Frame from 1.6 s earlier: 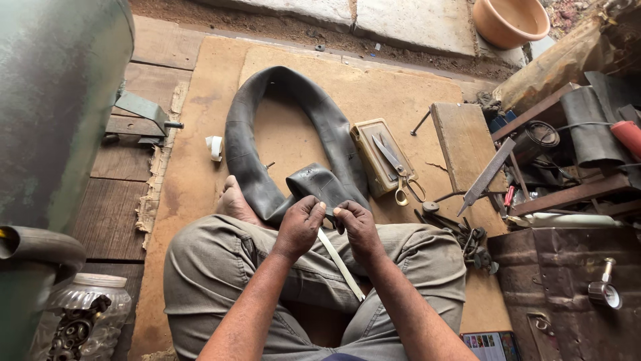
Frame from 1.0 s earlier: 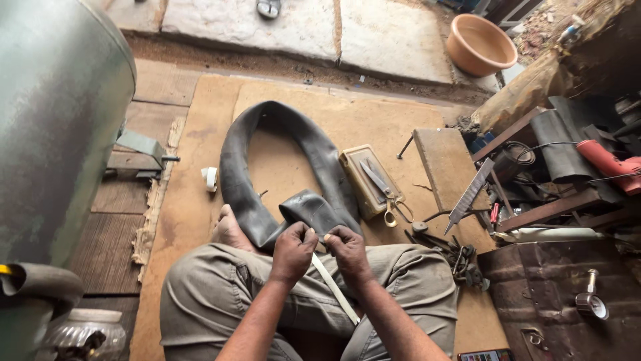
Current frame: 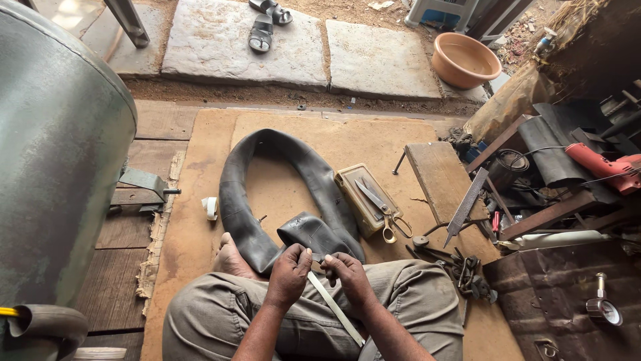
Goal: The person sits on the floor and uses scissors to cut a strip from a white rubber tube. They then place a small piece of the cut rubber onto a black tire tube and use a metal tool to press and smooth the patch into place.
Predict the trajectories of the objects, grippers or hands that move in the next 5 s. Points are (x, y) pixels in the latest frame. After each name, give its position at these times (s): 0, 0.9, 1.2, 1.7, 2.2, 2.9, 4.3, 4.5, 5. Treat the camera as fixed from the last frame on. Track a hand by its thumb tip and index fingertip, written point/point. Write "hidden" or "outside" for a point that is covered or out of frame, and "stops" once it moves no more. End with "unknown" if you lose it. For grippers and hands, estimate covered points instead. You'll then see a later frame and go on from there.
small black rubber patch: (319, 258) (318, 262) (317, 263) (323, 263) (335, 252) (337, 254) (311, 248) stops
left hand: (310, 250)/(307, 264) (311, 254)/(307, 265) (308, 254)/(305, 265) (301, 248)/(305, 261) (278, 222)/(291, 226) (285, 250)/(300, 244) (302, 254)/(304, 255) (304, 256)/(307, 254) (305, 252)/(309, 247)
right hand: (327, 258)/(324, 269) (323, 258)/(323, 264) (324, 260)/(324, 267) (329, 260)/(327, 266) (340, 252)/(336, 253) (344, 256)/(340, 256) (317, 247)/(319, 242) stops

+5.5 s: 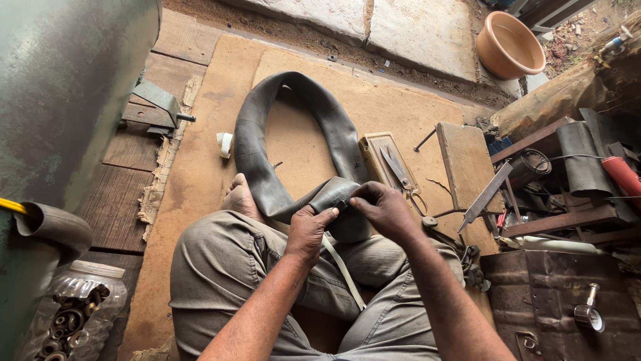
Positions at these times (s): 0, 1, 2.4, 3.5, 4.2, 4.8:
brass-handled scissors: (405, 183) (405, 183) (405, 183) (403, 188) (429, 187) (390, 216)
left hand: (335, 209)/(337, 205) (336, 209)/(338, 205) (314, 196)/(328, 198) (308, 196)/(323, 191) stops
right hand: (351, 201)/(354, 199) (345, 203)/(351, 203) (346, 194)/(356, 190) (397, 209)/(421, 194) (430, 186)/(413, 182) (394, 184)/(381, 197)

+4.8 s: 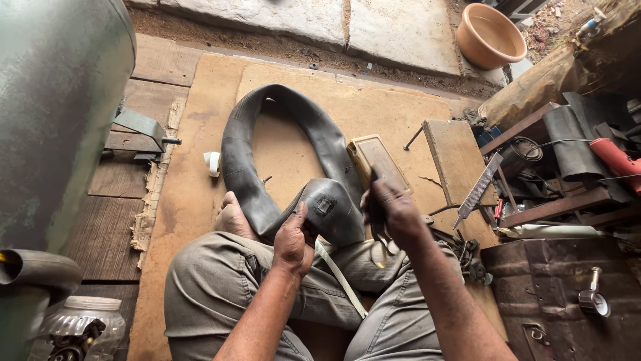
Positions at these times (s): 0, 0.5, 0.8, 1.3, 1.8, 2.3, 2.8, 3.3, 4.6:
brass-handled scissors: (379, 216) (369, 224) (371, 227) (369, 226) (371, 232) (368, 230) (368, 228) (373, 250) (372, 234)
left hand: (300, 203)/(314, 197) (302, 204)/(317, 199) (304, 204)/(320, 200) (299, 203)/(316, 198) (300, 204)/(316, 199) (298, 204)/(314, 201) (293, 201)/(311, 194) (296, 203)/(313, 197) (312, 220)/(316, 205)
right hand: (379, 183)/(367, 197) (338, 208)/(345, 218) (334, 210)/(347, 216) (338, 212)/(347, 221) (327, 215)/(340, 218) (325, 215)/(337, 218) (336, 213)/(342, 222) (323, 221)/(335, 224) (330, 213)/(343, 220)

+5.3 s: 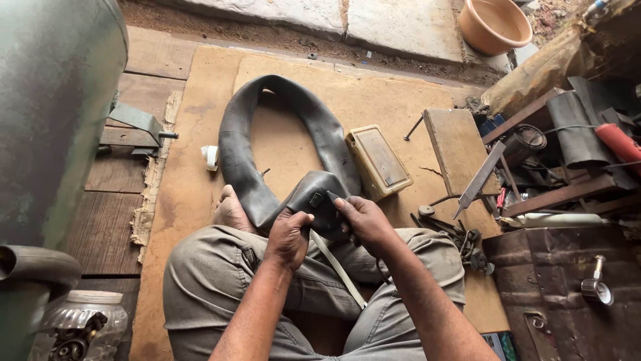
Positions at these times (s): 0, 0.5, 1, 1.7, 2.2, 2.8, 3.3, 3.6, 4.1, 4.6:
brass-handled scissors: (361, 233) (356, 235) (359, 231) (358, 236) (358, 254) stops
small black rubber patch: (317, 200) (318, 201) (319, 197) (306, 188) (302, 189) (310, 192) (309, 195) (309, 190) (314, 188) (312, 183)
small black rubber patch: hidden hidden hidden hidden hidden (392, 185) (393, 183) (384, 185) (348, 204) (332, 220)
left hand: (312, 215)/(315, 198) (316, 219)/(320, 202) (316, 217)/(321, 202) (303, 204)/(307, 193) (295, 204)/(296, 197) (301, 208)/(305, 197) (299, 208)/(302, 203) (305, 206)/(309, 201) (324, 215)/(321, 213) (328, 221)/(322, 206)
right hand: (337, 200)/(338, 216) (329, 200)/(334, 219) (326, 206)/(334, 221) (350, 200)/(346, 211) (360, 213)/(370, 213) (385, 185)/(392, 181) (389, 184)/(392, 184) (381, 189)/(382, 184) (350, 205)/(351, 190) (337, 216)/(338, 201)

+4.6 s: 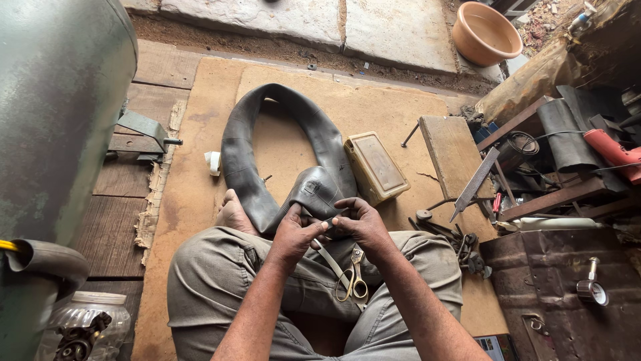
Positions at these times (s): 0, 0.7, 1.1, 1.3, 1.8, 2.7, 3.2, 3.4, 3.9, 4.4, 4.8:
left hand: (326, 224)/(320, 210) (322, 227)/(320, 209) (320, 226)/(318, 207) (318, 226)/(319, 207) (319, 225)/(318, 204) (320, 225)/(318, 201) (317, 225)/(313, 203) (317, 225)/(314, 206) (319, 225)/(310, 200) (316, 206)/(320, 196) (311, 196)/(315, 202)
right hand: (335, 219)/(335, 205) (330, 223)/(329, 223) (330, 219)/(330, 220) (331, 218)/(330, 218) (329, 219)/(328, 220) (329, 219)/(328, 218) (330, 221)/(329, 221) (330, 221)/(328, 220) (333, 216)/(332, 218) (333, 217)/(332, 215) (326, 223)/(327, 220)

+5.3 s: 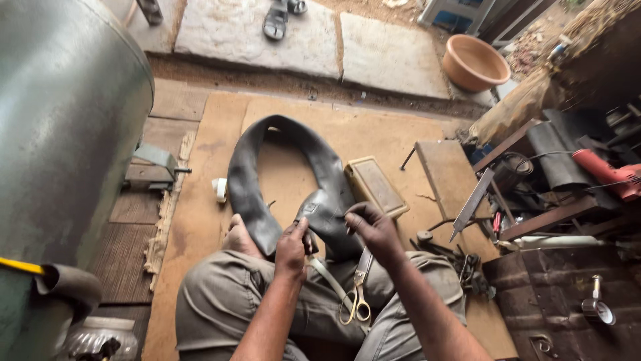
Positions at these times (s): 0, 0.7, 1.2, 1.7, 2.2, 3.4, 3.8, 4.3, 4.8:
small black rubber patch: (311, 209) (313, 216) (317, 221) hidden hidden hidden hidden hidden hidden
small black rubber patch: (342, 218) (324, 208) (320, 218) (317, 223) (316, 224) (318, 222) stops
left hand: (304, 219)/(309, 230) (294, 217)/(306, 209) (302, 221)/(313, 216) (305, 228)/(307, 231) (305, 229)/(308, 230) (315, 228)/(317, 218) stops
right hand: (348, 219)/(346, 217) (328, 208)/(328, 206) (326, 218)/(323, 214) (321, 220)/(321, 217) (321, 221)/(320, 218) (322, 221)/(321, 219) (322, 224)/(324, 221) (325, 221)/(326, 217) (324, 217)/(334, 203)

